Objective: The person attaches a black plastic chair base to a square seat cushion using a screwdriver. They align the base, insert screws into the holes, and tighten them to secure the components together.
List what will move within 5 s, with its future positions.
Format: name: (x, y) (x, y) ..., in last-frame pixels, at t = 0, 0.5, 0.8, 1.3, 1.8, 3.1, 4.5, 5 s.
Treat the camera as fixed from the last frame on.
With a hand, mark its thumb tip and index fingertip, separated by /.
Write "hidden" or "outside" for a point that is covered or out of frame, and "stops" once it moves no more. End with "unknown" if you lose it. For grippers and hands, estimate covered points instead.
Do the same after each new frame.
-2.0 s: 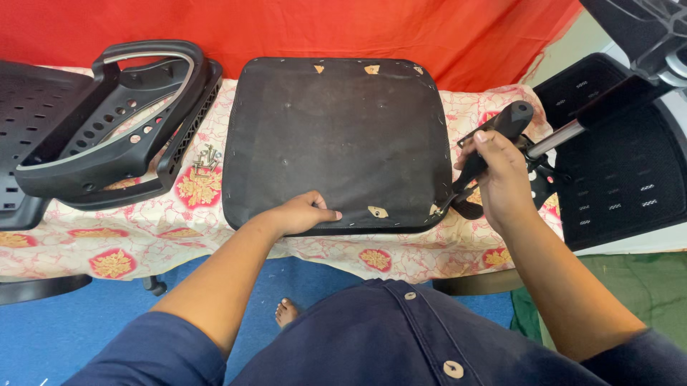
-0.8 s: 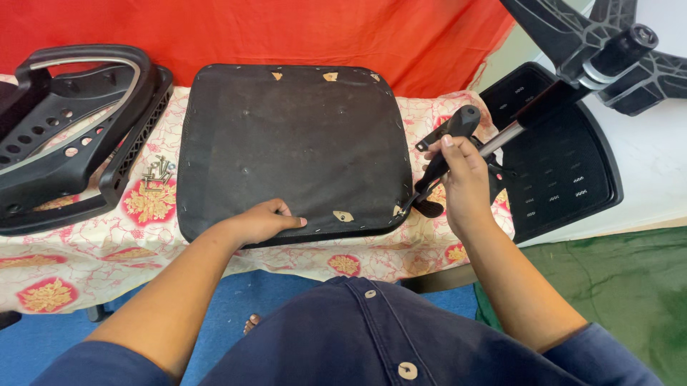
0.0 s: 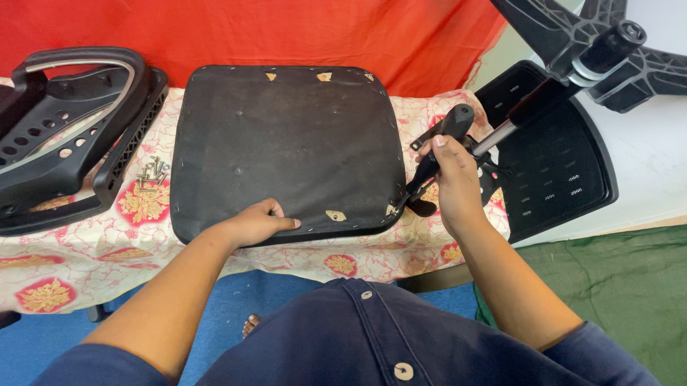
black-handled screwdriver: (423, 174) (434, 180) (426, 177) (417, 178) (418, 179) (424, 181) (405, 177) (413, 179)
left hand: (297, 225)/(281, 223) (297, 226)/(280, 222) (297, 226)/(280, 222) (297, 226)/(280, 221) (297, 226)/(280, 223) (294, 226)/(278, 221) (280, 225)/(258, 221) (280, 223)/(263, 225)
right hand: (439, 139)/(423, 156) (461, 142)/(449, 152) (445, 145)/(436, 151) (435, 145)/(420, 159) (427, 142)/(423, 155) (450, 143)/(439, 157) (423, 139)/(411, 152) (434, 133)/(416, 160)

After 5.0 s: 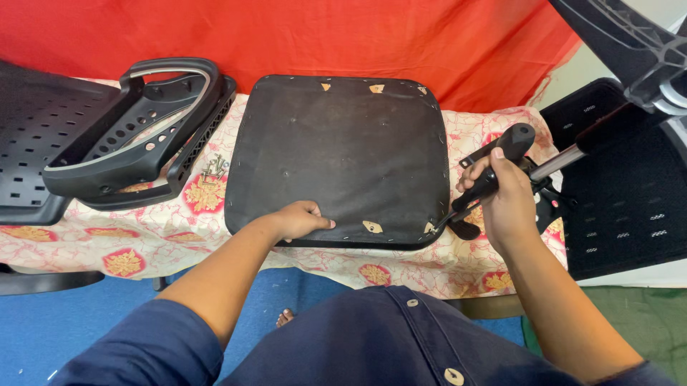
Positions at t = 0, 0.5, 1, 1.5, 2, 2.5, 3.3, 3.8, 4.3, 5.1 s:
left hand: (333, 225)/(317, 225) (336, 228)/(318, 225) (338, 228)/(321, 225) (339, 229)/(321, 223) (340, 230)/(323, 223) (341, 231)/(324, 223) (343, 233)/(328, 224) stops
right hand: (500, 149)/(477, 175) (500, 143)/(476, 167) (492, 154)/(488, 162) (498, 157)/(485, 166) (489, 156)/(478, 165) (510, 152)/(494, 165) (500, 151)/(488, 162) (511, 155)/(496, 165) (506, 154)/(484, 172) (521, 151)/(498, 169)

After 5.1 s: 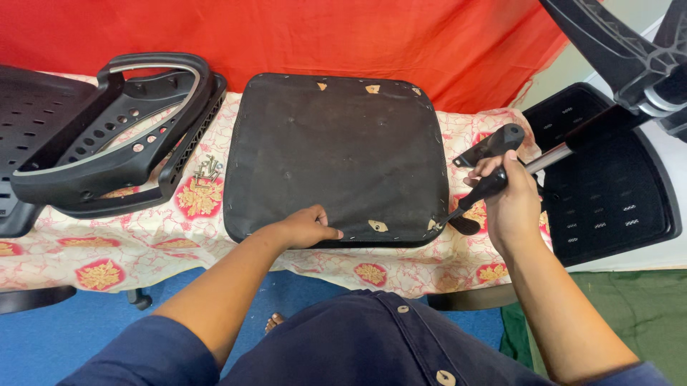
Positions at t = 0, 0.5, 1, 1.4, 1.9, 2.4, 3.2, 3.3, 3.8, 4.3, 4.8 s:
black-handled screwdriver: (479, 192) (476, 192) (484, 197) (474, 202) (474, 201) (475, 206) (475, 220) (477, 220) (484, 217) (479, 216) (458, 212)
left hand: (340, 237)/(323, 228) (341, 238)/(324, 229) (338, 236)/(321, 230) (338, 237)/(318, 229) (341, 235)/(321, 228) (341, 238)/(323, 229) (341, 236)/(322, 232) (341, 234)/(321, 232) (385, 244)/(379, 224) (419, 239)/(423, 226) (413, 223)/(402, 219)
right hand: (514, 152)/(491, 169) (505, 158)/(496, 166) (516, 162)/(505, 172) (505, 159)/(482, 184) (501, 167)/(487, 181) (519, 164)/(504, 179) (527, 181)/(501, 214) (528, 183)/(501, 215) (531, 181)/(510, 210) (499, 183)/(491, 206) (453, 190)/(457, 209)

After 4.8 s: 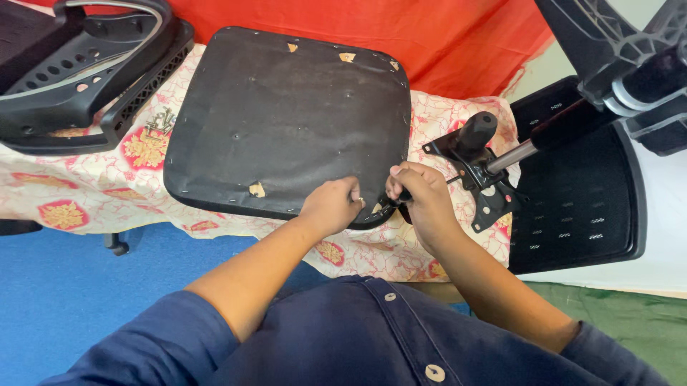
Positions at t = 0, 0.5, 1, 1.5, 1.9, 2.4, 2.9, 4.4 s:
black-handled screwdriver: (399, 194) (380, 189) (340, 166) (312, 171) (316, 175) (315, 173) (319, 174) (322, 175)
black armrest with silver trim: (75, 64) (75, 64) (75, 64) (75, 64) (39, 79) (34, 77) outside outside
black perforated armrest frame: (116, 94) (116, 94) (116, 94) (116, 94) (116, 94) (116, 94) (116, 94) (76, 102)
left hand: (362, 204)/(352, 199) (252, 155)/(241, 160) (171, 140)/(160, 144) (150, 138)/(140, 123) (109, 106)/(39, 80) (117, 120)/(61, 107) (67, 111)/(2, 94) (136, 100)/(118, 118)
right hand: (396, 171)/(399, 191) (371, 165)/(377, 187) (341, 138)/(339, 155) (308, 153)/(307, 171) (313, 153)/(309, 170) (310, 153)/(307, 170) (314, 153)/(311, 170) (319, 151)/(313, 165)

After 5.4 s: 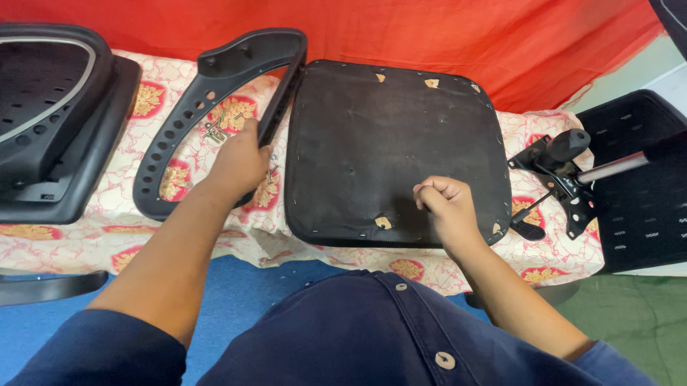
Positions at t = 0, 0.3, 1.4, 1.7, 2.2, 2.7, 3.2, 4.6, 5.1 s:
black-handled screwdriver: (426, 205) (447, 207) (530, 203) (512, 189) (482, 163) (482, 164) (491, 151) (471, 153) (480, 155)
black perforated armrest frame: (220, 120) (306, 118) (391, 176) (386, 177) (373, 176) (373, 175) (372, 176) (367, 173) (366, 174)
left hand: (269, 149)/(255, 132) (344, 172)/(338, 156) (414, 231)/(384, 220) (403, 241)/(373, 227) (383, 244)/(357, 226) (381, 246)/(356, 225) stops
right hand: (421, 190)/(421, 205) (449, 183)/(443, 193) (564, 177)/(554, 188) (543, 162)/(537, 167) (515, 128)/(510, 143) (514, 131)/(509, 144) (531, 114)/(517, 128) (503, 118)/(491, 131) (528, 110)/(496, 135)

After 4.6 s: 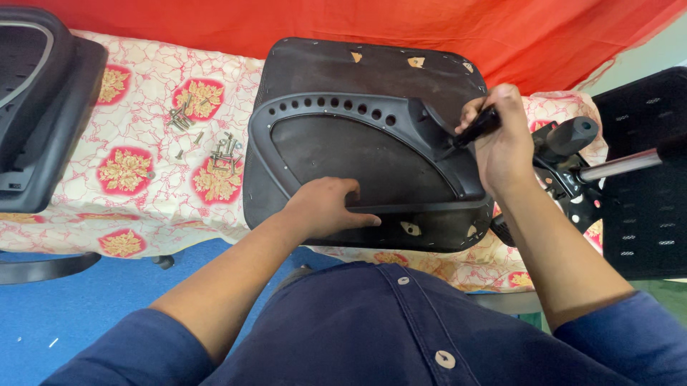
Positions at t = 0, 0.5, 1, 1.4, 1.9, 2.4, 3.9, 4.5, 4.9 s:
black-handled screwdriver: (472, 130) (482, 132) (473, 129) (472, 126) (467, 131) (472, 129) (503, 138) (484, 132) (472, 127)
black perforated armrest frame: (363, 152) (362, 153) (366, 152) (361, 152) (363, 151) (363, 149) (382, 155) (366, 156) (362, 156)
left hand: (376, 225)/(351, 205) (375, 224)/(351, 204) (374, 223)/(349, 203) (369, 222)/(344, 201) (367, 221)/(341, 199) (367, 221)/(340, 199) (398, 222)/(381, 205) (376, 199)/(348, 200) (360, 184)/(333, 194)
right hand: (506, 91)/(493, 106) (533, 81)/(498, 110) (508, 89)/(486, 105) (510, 86)/(479, 98) (492, 90)/(491, 100) (514, 86)/(485, 107) (551, 110)/(522, 118) (528, 90)/(501, 115) (501, 86)/(491, 97)

